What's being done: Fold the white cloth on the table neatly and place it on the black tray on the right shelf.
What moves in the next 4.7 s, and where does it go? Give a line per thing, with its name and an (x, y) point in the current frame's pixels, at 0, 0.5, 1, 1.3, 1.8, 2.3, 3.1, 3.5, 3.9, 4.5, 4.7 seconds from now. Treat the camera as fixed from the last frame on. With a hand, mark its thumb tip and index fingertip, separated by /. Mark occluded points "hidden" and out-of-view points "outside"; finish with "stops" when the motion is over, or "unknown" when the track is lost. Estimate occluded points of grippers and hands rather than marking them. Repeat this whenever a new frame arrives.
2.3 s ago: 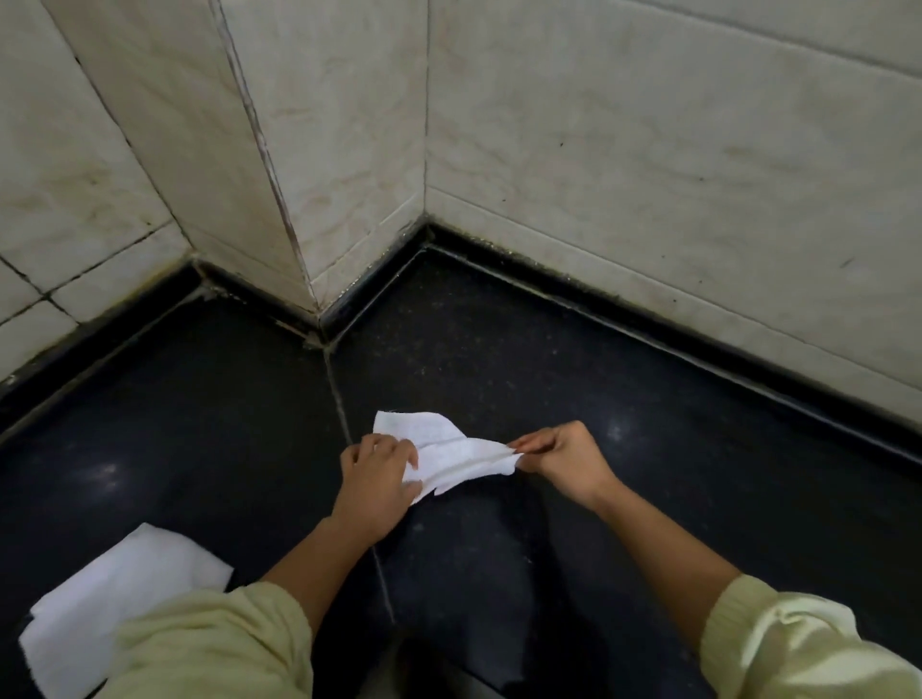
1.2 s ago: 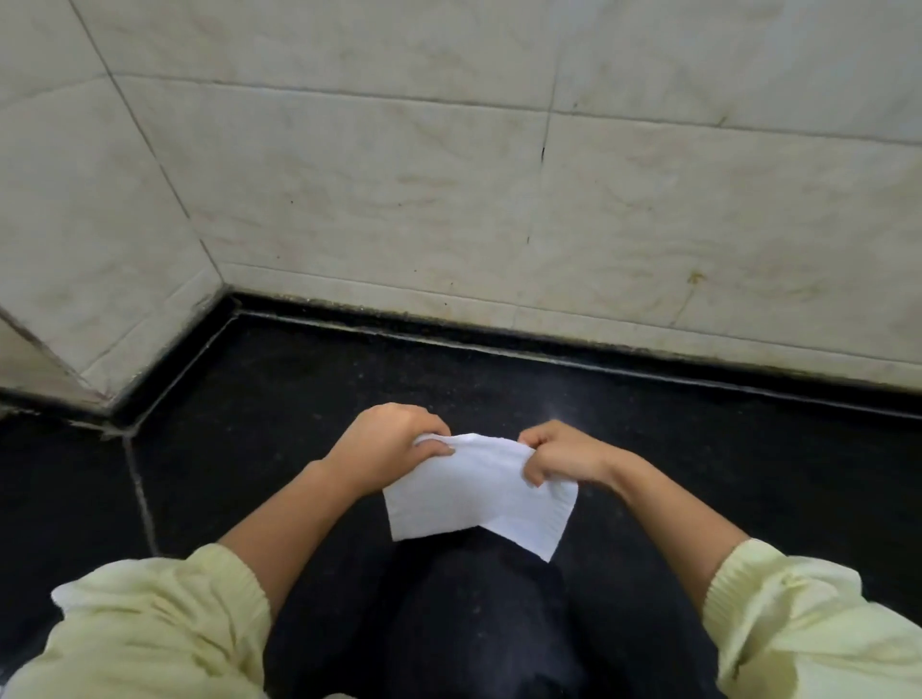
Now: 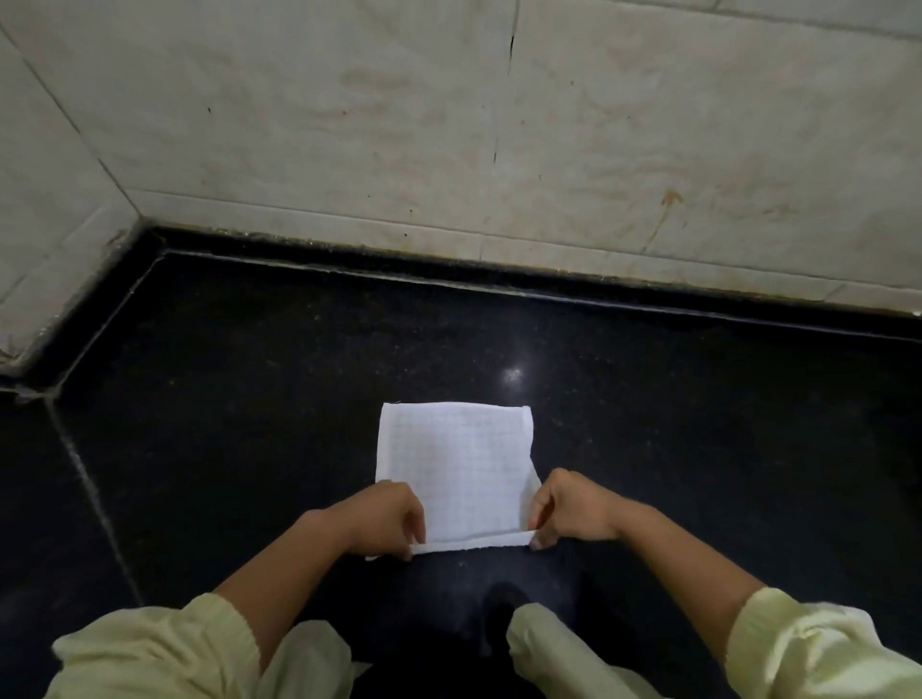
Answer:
white cloth: (455, 473) (469, 480) (473, 463) (470, 455) (471, 452) (471, 452) (469, 455) (439, 451) (421, 448) (424, 457) (432, 456)
left hand: (410, 553)/(421, 539) (411, 552)/(408, 541) (421, 442)/(420, 433) (412, 416)/(414, 406) (407, 404)/(398, 396) (422, 445)/(396, 419) (408, 469)/(390, 443) (409, 464)/(391, 442) (395, 451)/(389, 443) (389, 431)/(391, 445) (408, 460)/(391, 446)
right hand: (538, 548)/(532, 538) (534, 530)/(536, 527) (541, 451)/(550, 455) (540, 431)/(543, 440) (542, 426)/(554, 427) (536, 446)/(546, 438) (536, 447)/(544, 447) (465, 426)/(479, 423) (416, 445)/(421, 442) (434, 430)/(431, 443) (486, 444)/(481, 450)

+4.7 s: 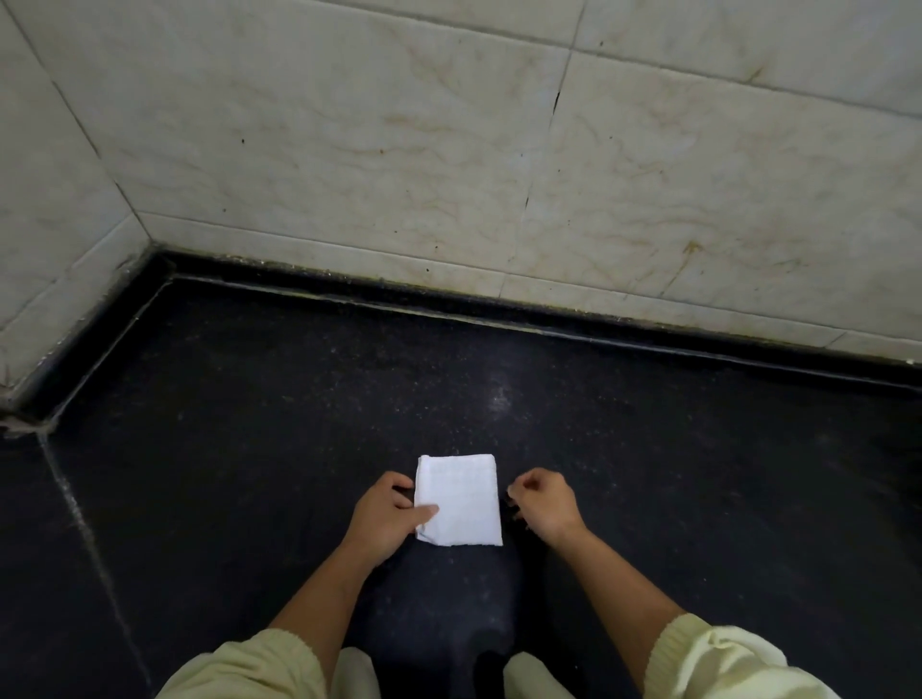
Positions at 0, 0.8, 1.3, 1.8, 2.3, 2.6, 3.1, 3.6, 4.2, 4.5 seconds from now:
white cloth: (460, 500) (463, 508) (489, 509) (630, 532) outside outside outside outside outside outside
left hand: (436, 504)/(416, 489) (441, 517)/(439, 515) (462, 517)/(465, 480) (602, 532)/(604, 487) outside outside outside outside outside outside
right hand: (514, 488)/(510, 494) (495, 507)/(487, 503) (522, 516)/(514, 497) (666, 560)/(661, 523) outside outside outside outside outside outside

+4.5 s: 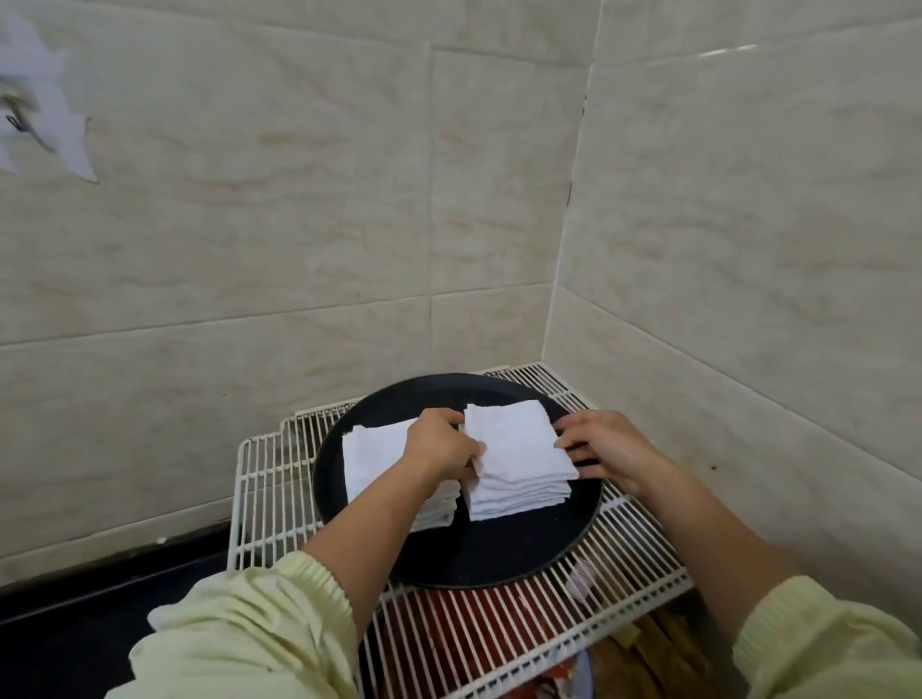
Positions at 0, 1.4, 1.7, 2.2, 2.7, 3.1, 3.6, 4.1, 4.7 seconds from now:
right hand: (560, 446)/(550, 431) outside unknown

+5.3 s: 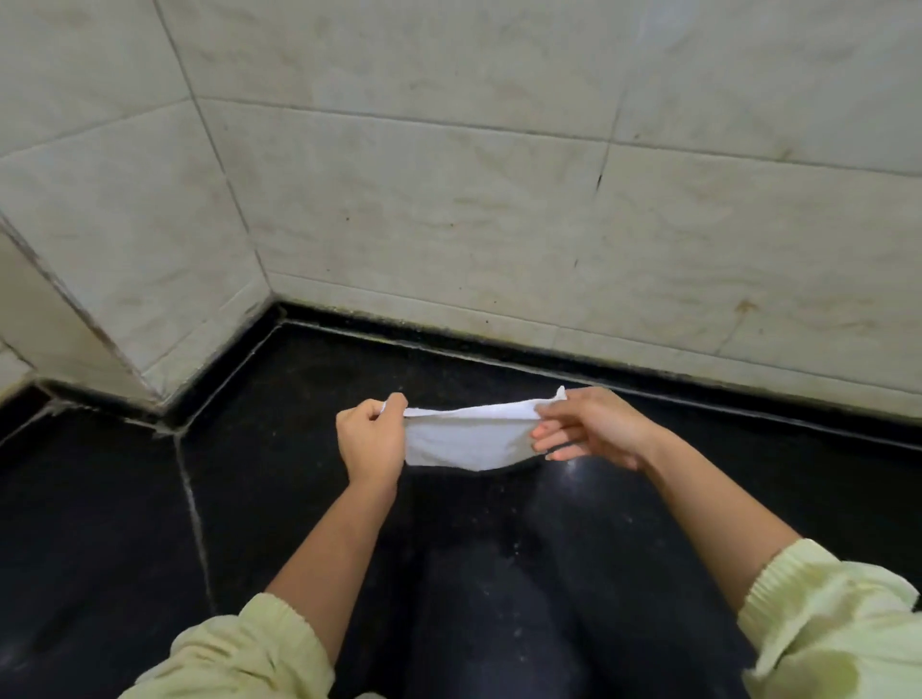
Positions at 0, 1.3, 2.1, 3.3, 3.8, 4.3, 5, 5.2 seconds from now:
white cloth: (473, 435) (504, 491) (504, 481) (501, 481) (500, 483) (501, 480) (469, 471) (458, 470)
left hand: (397, 399)/(391, 431) (437, 492)/(442, 514) (434, 473)/(447, 461) (456, 493)/(448, 498) (446, 498)/(442, 496) (446, 496)/(441, 492) (433, 483)/(428, 469) (429, 480)/(425, 470)
right hand: (536, 410)/(535, 417) (566, 519)/(582, 531) (570, 461)/(574, 473) (568, 501)/(576, 516) (573, 508)/(583, 501) (561, 480)/(569, 488) (484, 459)/(495, 453) (460, 468)/(466, 461)

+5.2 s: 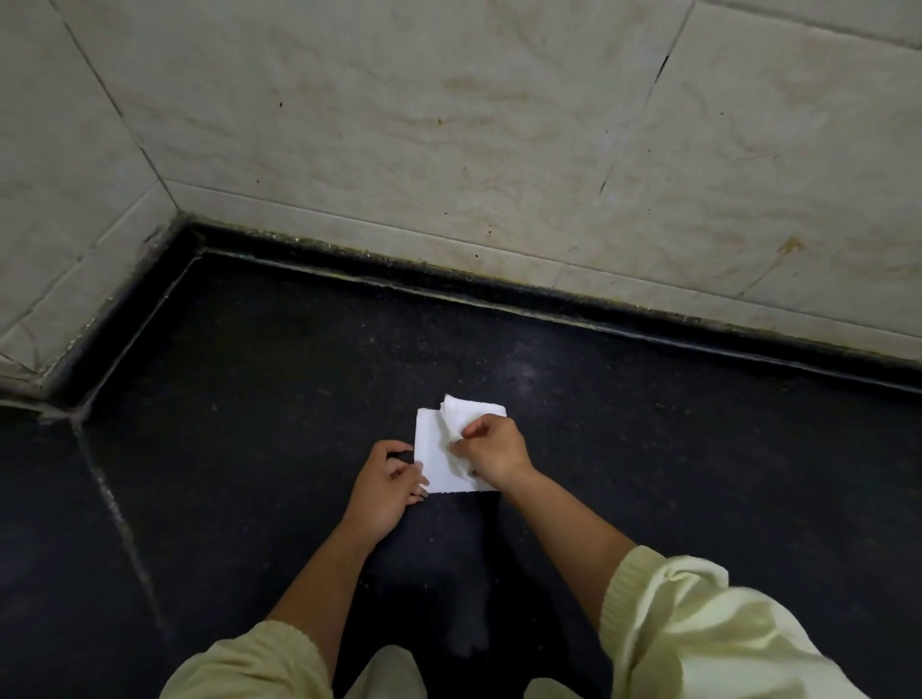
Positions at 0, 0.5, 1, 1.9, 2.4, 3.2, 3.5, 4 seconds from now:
white cloth: (451, 445) (453, 438) (459, 451) (472, 462) (490, 464) (567, 528) (676, 556) outside
left hand: (420, 461)/(412, 447) (411, 450)/(412, 448) (431, 462)/(408, 441) (453, 477)/(459, 475) (467, 475)/(485, 463) (542, 521)/(532, 491) (653, 558)/(651, 527) outside
right hand: (455, 445)/(463, 439) (428, 453)/(430, 460) (506, 450)/(505, 451) (498, 449)/(478, 441) (524, 454)/(501, 437) (611, 550)/(598, 524) (730, 593)/(703, 545) outside

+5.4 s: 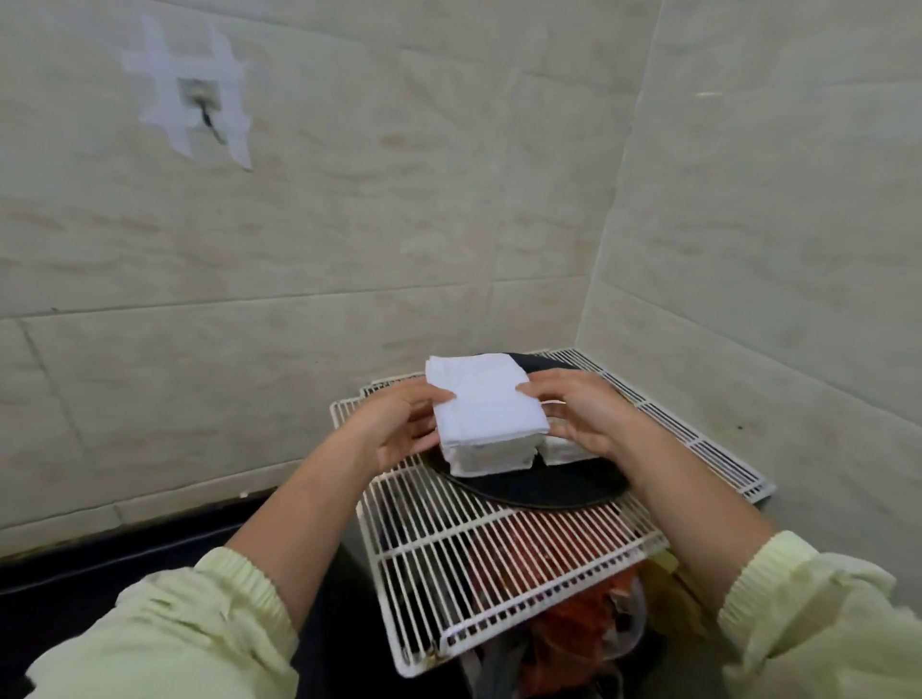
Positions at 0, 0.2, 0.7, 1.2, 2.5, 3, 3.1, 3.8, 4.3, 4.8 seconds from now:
white cloth: (484, 398) (499, 382) (488, 400) (479, 401) hidden hidden hidden hidden hidden hidden
left hand: (453, 400)/(451, 385) (470, 380)/(467, 374) (459, 406)/(458, 398) (434, 403)/(426, 399) unknown
right hand: (517, 391)/(514, 381) (531, 382)/(528, 373) (533, 400)/(536, 395) (510, 383)/(510, 373) unknown

